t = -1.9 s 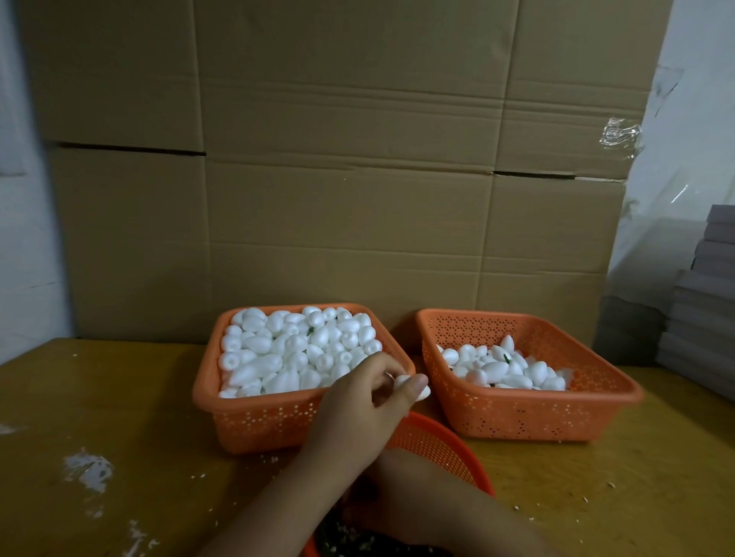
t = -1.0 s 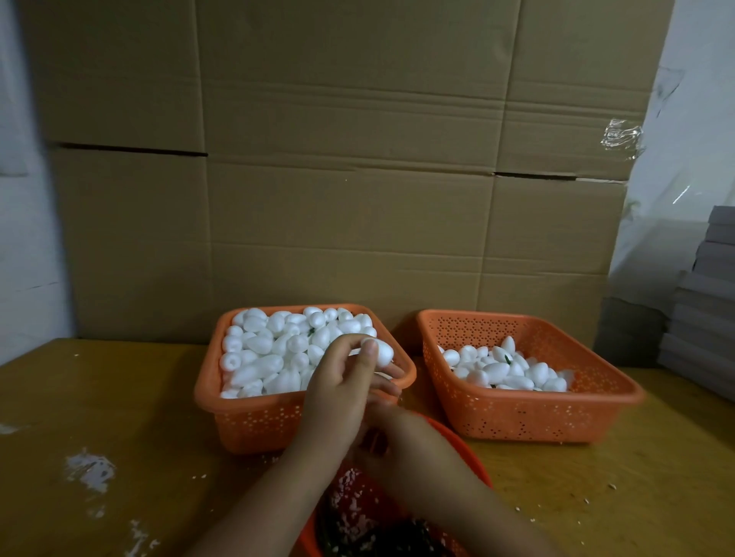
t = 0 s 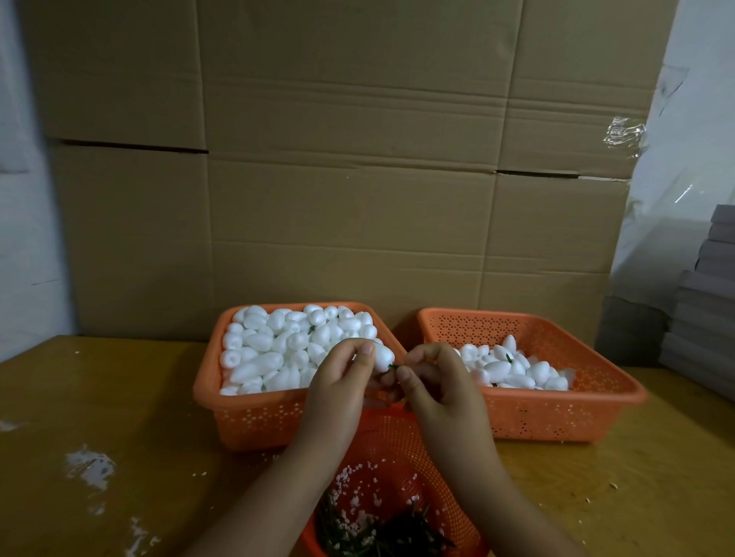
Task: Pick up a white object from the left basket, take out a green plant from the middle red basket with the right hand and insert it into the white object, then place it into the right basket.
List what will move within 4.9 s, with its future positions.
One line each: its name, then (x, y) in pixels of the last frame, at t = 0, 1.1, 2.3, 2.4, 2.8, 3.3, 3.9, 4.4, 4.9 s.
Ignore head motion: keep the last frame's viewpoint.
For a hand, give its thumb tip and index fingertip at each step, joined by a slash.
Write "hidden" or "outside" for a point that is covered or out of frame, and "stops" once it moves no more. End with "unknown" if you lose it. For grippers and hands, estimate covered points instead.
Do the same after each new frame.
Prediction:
white foam bud: (380, 357) (384, 355) (515, 311) (519, 320) (534, 367) stops
green plant stem: (393, 366) (398, 364) (514, 328) (518, 335) (518, 369) hidden hidden hidden hidden
left hand: (367, 343)/(383, 356) (377, 342)/(389, 348) (380, 342)/(394, 346) (364, 333)/(374, 339) (345, 357)/(334, 375) (370, 375)/(333, 409) (374, 384)/(322, 403) (371, 386)/(319, 405) (331, 353)/(342, 346)
right hand: (400, 372)/(403, 367) (404, 365)/(398, 378) (509, 329)/(498, 330) (506, 335)/(503, 328) (421, 365)/(403, 358) (339, 521)/(329, 494) (334, 514)/(328, 490) (328, 518)/(329, 492) (327, 517)/(332, 495)

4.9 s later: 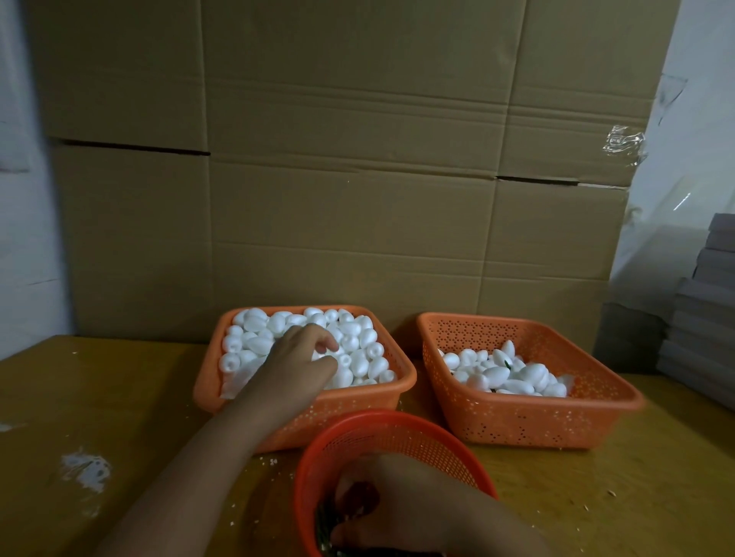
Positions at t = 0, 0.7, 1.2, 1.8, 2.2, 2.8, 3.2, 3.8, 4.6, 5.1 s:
white foam bud: (323, 357) (408, 391) (418, 390) (406, 389) (398, 382) (396, 377) (407, 393) (399, 397) (404, 397) (403, 377)
left hand: (330, 357)/(341, 350) (406, 377)/(418, 397) (418, 400)/(429, 369) (413, 405)/(420, 374) (423, 378)/(414, 383) (396, 358)/(406, 374) (420, 408)/(418, 385) (434, 387)/(427, 406) (421, 376)/(413, 389) (405, 371)/(405, 373)
right hand: (324, 523)/(330, 500) (327, 507)/(315, 453) (331, 507)/(320, 460) (331, 511)/(318, 457) (333, 516)/(326, 480) (332, 517)/(327, 492) (333, 511)/(315, 453) (327, 501)/(319, 450) (333, 513)/(325, 474) (332, 514)/(327, 482)

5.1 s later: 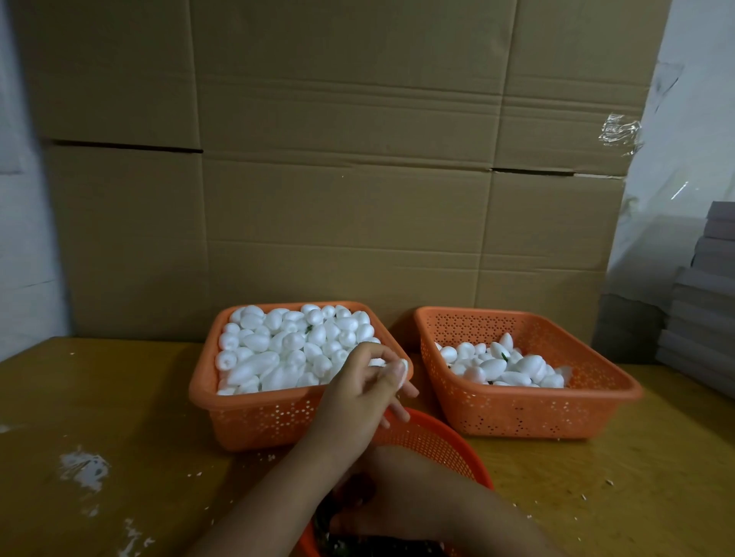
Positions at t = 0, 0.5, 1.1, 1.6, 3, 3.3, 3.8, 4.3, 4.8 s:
white foam bud: (399, 371) (387, 372) (360, 354) (368, 357) (384, 360) (384, 359) (398, 370) (398, 360) (396, 360)
green plant stem: hidden hidden (377, 370) (380, 366) (404, 362) (400, 363) (388, 357) (376, 351) (389, 353)
left hand: (401, 365)/(401, 367) (391, 356)/(390, 358) (352, 335)/(372, 339) (363, 336)/(375, 340) (389, 353)/(402, 355) (391, 346)/(399, 355) (413, 365)/(412, 354) (407, 365)/(399, 351) (416, 374)/(411, 354)
right hand: (330, 508)/(325, 476) (329, 483)/(320, 456) (387, 387)/(383, 394) (388, 370)/(384, 377) (410, 353)/(401, 389) (402, 361)/(396, 365) (418, 356)/(412, 359) (417, 357)/(405, 383) (411, 356)/(383, 360)

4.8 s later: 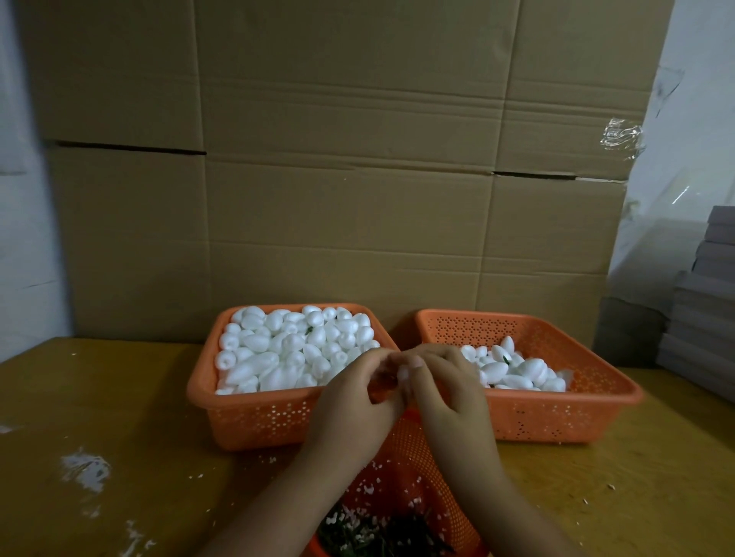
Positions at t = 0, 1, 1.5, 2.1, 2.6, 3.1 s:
green plant stem: (391, 355) (418, 359) (392, 357) (406, 357) (417, 358) (391, 357)
right hand: (413, 359)/(385, 363) (430, 349)/(400, 363) (417, 353)/(397, 349) (410, 354)/(387, 355) (429, 351)/(403, 368) (398, 357)/(386, 336)

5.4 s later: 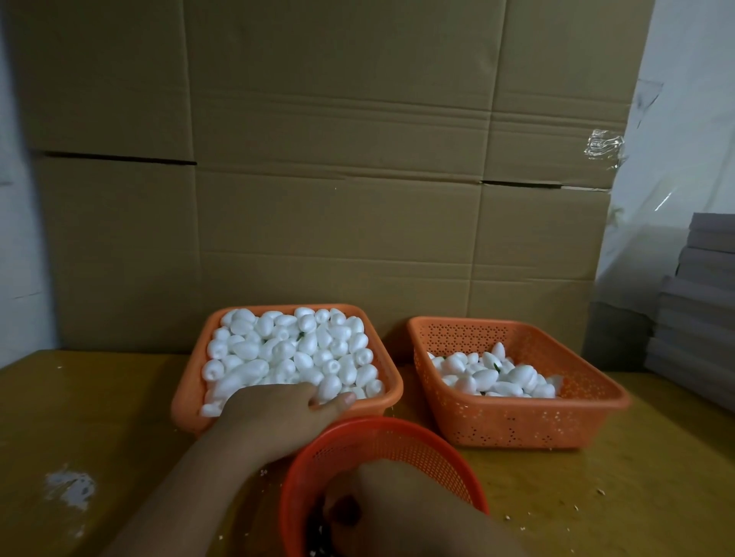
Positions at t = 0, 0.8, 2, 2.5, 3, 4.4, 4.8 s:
white foam bud: (328, 388) (328, 388) (379, 390) (396, 394) (383, 377) (378, 371) (348, 352)
left hand: (356, 391)/(325, 403) (360, 388)/(328, 427) (390, 403)/(402, 378) (422, 399)/(398, 421) (388, 372)/(402, 394) (400, 377)/(394, 360) (357, 350)/(366, 346)
right hand: (318, 534)/(319, 510) (326, 493)/(313, 476) (329, 494)/(330, 503) (327, 492)/(327, 499) (332, 492)/(331, 489) (331, 481)/(319, 473) (358, 416)/(348, 422)

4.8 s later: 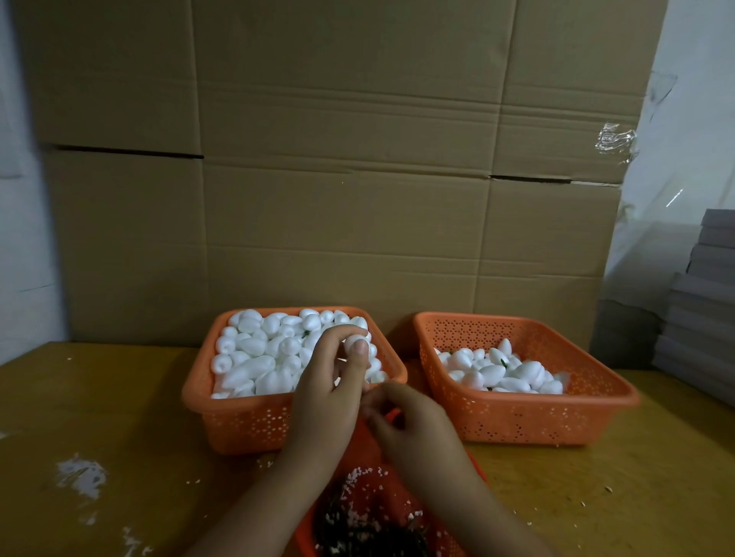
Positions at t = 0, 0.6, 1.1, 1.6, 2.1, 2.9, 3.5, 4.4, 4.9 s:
white foam bud: (356, 346) (375, 365) (381, 371) (382, 366) (379, 361) (375, 363) (380, 358) stops
left hand: (364, 343)/(373, 339) (390, 360)/(385, 355) (399, 378)/(395, 352) (401, 363)/(392, 364) (385, 365)/(401, 340) (395, 356)/(380, 359) (384, 362)/(384, 342) (391, 356)/(395, 350) (376, 350)/(385, 336)
right hand: (365, 410)/(355, 415) (410, 387)/(403, 378) (407, 400)/(393, 389) (405, 395)/(392, 388) stops

